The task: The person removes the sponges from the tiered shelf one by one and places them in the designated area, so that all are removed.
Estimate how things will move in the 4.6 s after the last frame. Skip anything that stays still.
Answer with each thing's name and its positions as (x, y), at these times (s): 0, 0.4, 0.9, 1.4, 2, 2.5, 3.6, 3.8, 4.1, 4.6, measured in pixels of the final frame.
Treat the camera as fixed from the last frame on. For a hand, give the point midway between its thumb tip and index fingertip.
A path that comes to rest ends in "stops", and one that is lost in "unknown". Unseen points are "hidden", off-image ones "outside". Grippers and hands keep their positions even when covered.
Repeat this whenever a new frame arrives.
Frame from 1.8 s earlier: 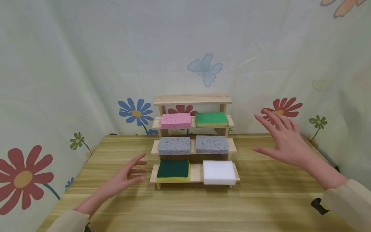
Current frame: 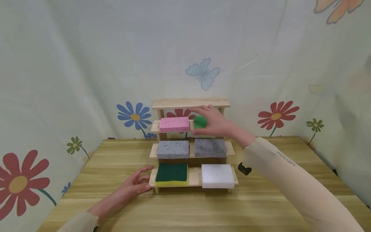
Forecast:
pink sponge: (174, 124) (174, 124) (174, 124) (174, 124) (174, 123) (174, 122) (194, 110) (203, 110) (214, 113) (236, 119)
right hand: (186, 121) (179, 120) (177, 121) (177, 123) (178, 122) (178, 120) (199, 109) (207, 110) (218, 112) (241, 120)

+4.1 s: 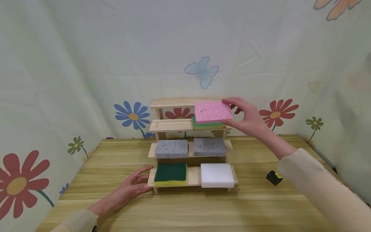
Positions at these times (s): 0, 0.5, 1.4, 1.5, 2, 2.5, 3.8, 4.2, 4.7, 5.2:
pink sponge: (213, 112) (235, 117) (256, 123) (256, 126) (253, 136) (249, 143) (247, 150) stops
right hand: (218, 111) (240, 119) (258, 124) (257, 126) (255, 135) (251, 141) (248, 147) stops

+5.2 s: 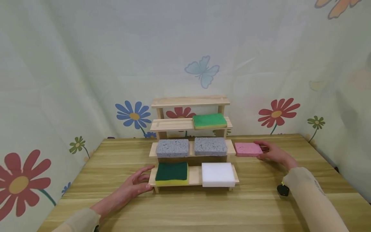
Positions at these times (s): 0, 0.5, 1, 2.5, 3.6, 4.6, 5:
right hand: (249, 148) (250, 148) (251, 148) (237, 124) (219, 118) (215, 119) (214, 119)

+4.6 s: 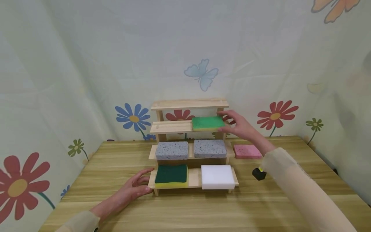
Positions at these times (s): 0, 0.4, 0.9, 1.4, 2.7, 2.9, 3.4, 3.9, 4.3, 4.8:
bright green and yellow sponge: (209, 123) (208, 124) (208, 123) (208, 124) (208, 124) (208, 123) (208, 124) (208, 124) (208, 123) (216, 124)
right hand: (214, 121) (213, 121) (213, 122) (214, 123) (214, 122) (214, 122) (214, 122) (214, 122) (214, 122) (223, 121)

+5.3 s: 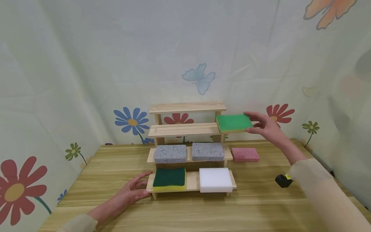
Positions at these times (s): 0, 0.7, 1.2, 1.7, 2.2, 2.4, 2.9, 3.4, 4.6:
bright green and yellow sponge: (234, 123) (261, 125) (273, 133) (276, 142) (275, 150) (275, 152) stops
right hand: (240, 121) (265, 123) (275, 131) (278, 139) (277, 147) (277, 150) stops

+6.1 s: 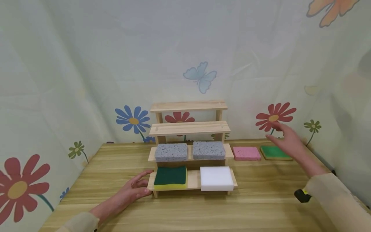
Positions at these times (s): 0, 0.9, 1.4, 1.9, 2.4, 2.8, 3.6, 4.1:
right hand: (262, 129) (224, 126) (201, 135) (187, 144) (182, 148) (180, 149) (175, 148) (175, 151)

